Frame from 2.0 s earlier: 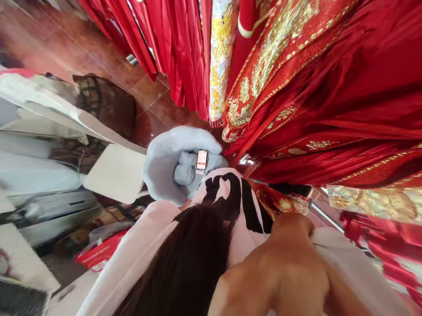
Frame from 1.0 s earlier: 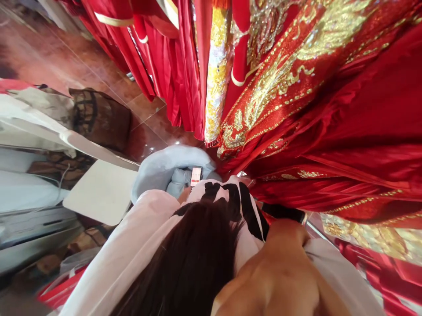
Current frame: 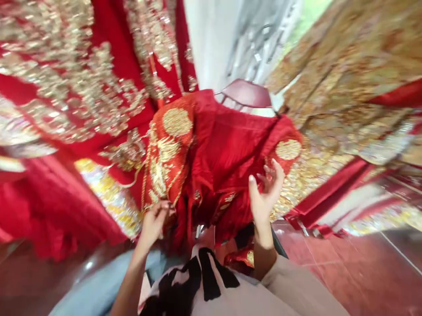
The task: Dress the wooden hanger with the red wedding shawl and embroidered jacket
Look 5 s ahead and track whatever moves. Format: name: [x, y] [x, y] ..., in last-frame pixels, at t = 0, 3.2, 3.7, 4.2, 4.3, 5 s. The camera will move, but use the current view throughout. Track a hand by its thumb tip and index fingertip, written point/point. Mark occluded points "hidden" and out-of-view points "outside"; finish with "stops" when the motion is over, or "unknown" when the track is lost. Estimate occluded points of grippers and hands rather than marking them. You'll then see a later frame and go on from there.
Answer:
red pleated wedding shawl: hidden hidden [207, 180] [221, 189] [218, 189] [229, 171]
wooden hanger: [245, 93] hidden [248, 94] [243, 95] [241, 96] [269, 103]

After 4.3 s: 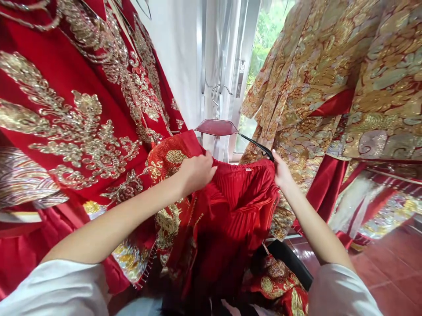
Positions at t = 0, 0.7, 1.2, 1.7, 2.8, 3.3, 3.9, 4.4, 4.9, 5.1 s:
red pleated wedding shawl: [218, 211] [226, 189] [209, 189] [210, 189] [206, 193] [204, 190] [212, 193] [211, 191] [212, 187] [211, 184]
wooden hanger: [216, 127] [238, 129] [231, 125] [217, 126] stops
left hand: [215, 165]/[210, 152] [241, 127]/[236, 127] [226, 129]/[230, 115] unknown
right hand: [271, 149]/[270, 155] [287, 129]/[287, 125] [227, 169]/[223, 167] [255, 162]/[258, 171] [250, 133]/[254, 144] [251, 166]/[253, 169] [259, 142]/[255, 139] unknown

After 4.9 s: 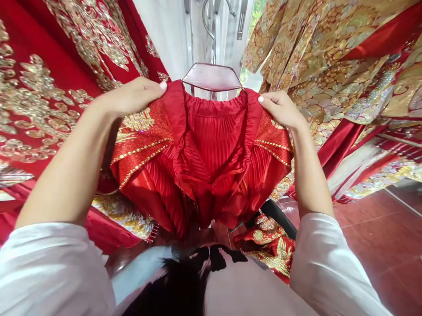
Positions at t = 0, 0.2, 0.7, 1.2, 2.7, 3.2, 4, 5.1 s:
red pleated wedding shawl: [208, 158] [207, 155] [208, 155] [206, 149] [210, 139] [206, 146] [205, 148] [207, 151]
left hand: [168, 89]/[167, 106] [171, 84]/[175, 103] [192, 172]/[188, 179] [202, 183]/[195, 185] [206, 208]/[211, 210] [205, 201]/[209, 204] [205, 207]/[207, 211] [212, 194]/[214, 197]

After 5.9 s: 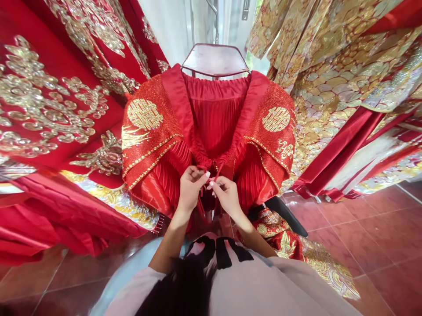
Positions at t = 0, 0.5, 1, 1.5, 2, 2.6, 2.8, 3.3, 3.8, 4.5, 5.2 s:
red pleated wedding shawl: [210, 145] [210, 142] [212, 145] [214, 157] [214, 156] [214, 163] [213, 160] [212, 165] [213, 160] stops
left hand: [210, 174]/[199, 175] [170, 179]/[158, 176] [215, 174]/[215, 181] [147, 125]/[144, 121] [207, 141]/[209, 143] [184, 105]/[179, 102] [183, 115]/[185, 116] [213, 119]/[209, 124] [203, 121]/[201, 122] [200, 115]/[196, 120] [179, 85]/[173, 79]
right hand: [210, 183]/[209, 185] [214, 183]/[213, 187] [220, 176]/[219, 177] [257, 137]/[256, 139] [232, 130]/[227, 131] [257, 112]/[262, 111] [241, 139]/[239, 140] [214, 114]/[202, 108] [229, 117]/[228, 121] [236, 116]/[241, 120] [274, 96]/[270, 88]

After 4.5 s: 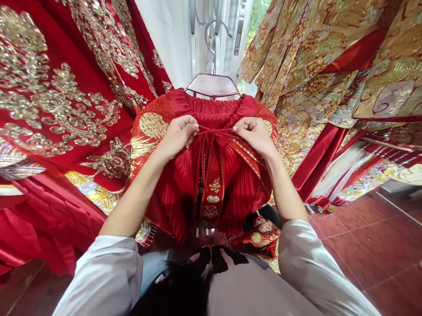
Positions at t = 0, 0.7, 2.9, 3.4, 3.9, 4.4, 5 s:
red pleated wedding shawl: [208, 162] [208, 162] [211, 140] stops
red and gold embroidered jacket: [261, 239] [261, 239] [273, 257] [204, 226] [204, 205] [123, 189] [172, 179]
left hand: [199, 125]/[196, 129] [183, 101]/[177, 97] [274, 236]/[270, 231] [190, 209]/[204, 207] [189, 204]/[189, 201] [61, 144]/[64, 138] [148, 119]/[154, 116]
right hand: [229, 127]/[233, 130] [260, 112]/[257, 106] [282, 228]/[278, 226] [254, 204]/[243, 203] [174, 189]/[198, 181] [146, 111]/[159, 121] [182, 118]/[194, 132]

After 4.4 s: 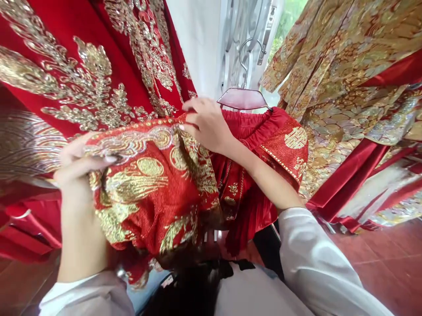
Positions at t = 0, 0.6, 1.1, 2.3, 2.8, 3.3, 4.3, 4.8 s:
red pleated wedding shawl: [257, 162] [257, 162] [257, 162] [262, 176] [261, 176] [265, 174] [276, 166] [276, 166]
red and gold embroidered jacket: [155, 193] [197, 186] [199, 181] [189, 180] [192, 179] [198, 173] [203, 171] [205, 170]
left hand: [115, 152]/[117, 147] [179, 129]/[184, 126] [226, 118]/[225, 117] [218, 106]/[221, 111] [214, 102]/[205, 107] [224, 94]/[225, 100] [233, 108]/[238, 110] [235, 108]/[235, 110]
right hand: [181, 123]/[190, 131] [214, 131]/[222, 144] [229, 140]/[231, 152] [272, 108]/[282, 116] [275, 107]/[286, 115] [270, 109]/[277, 115] [241, 112]/[239, 118] [237, 116]/[235, 117]

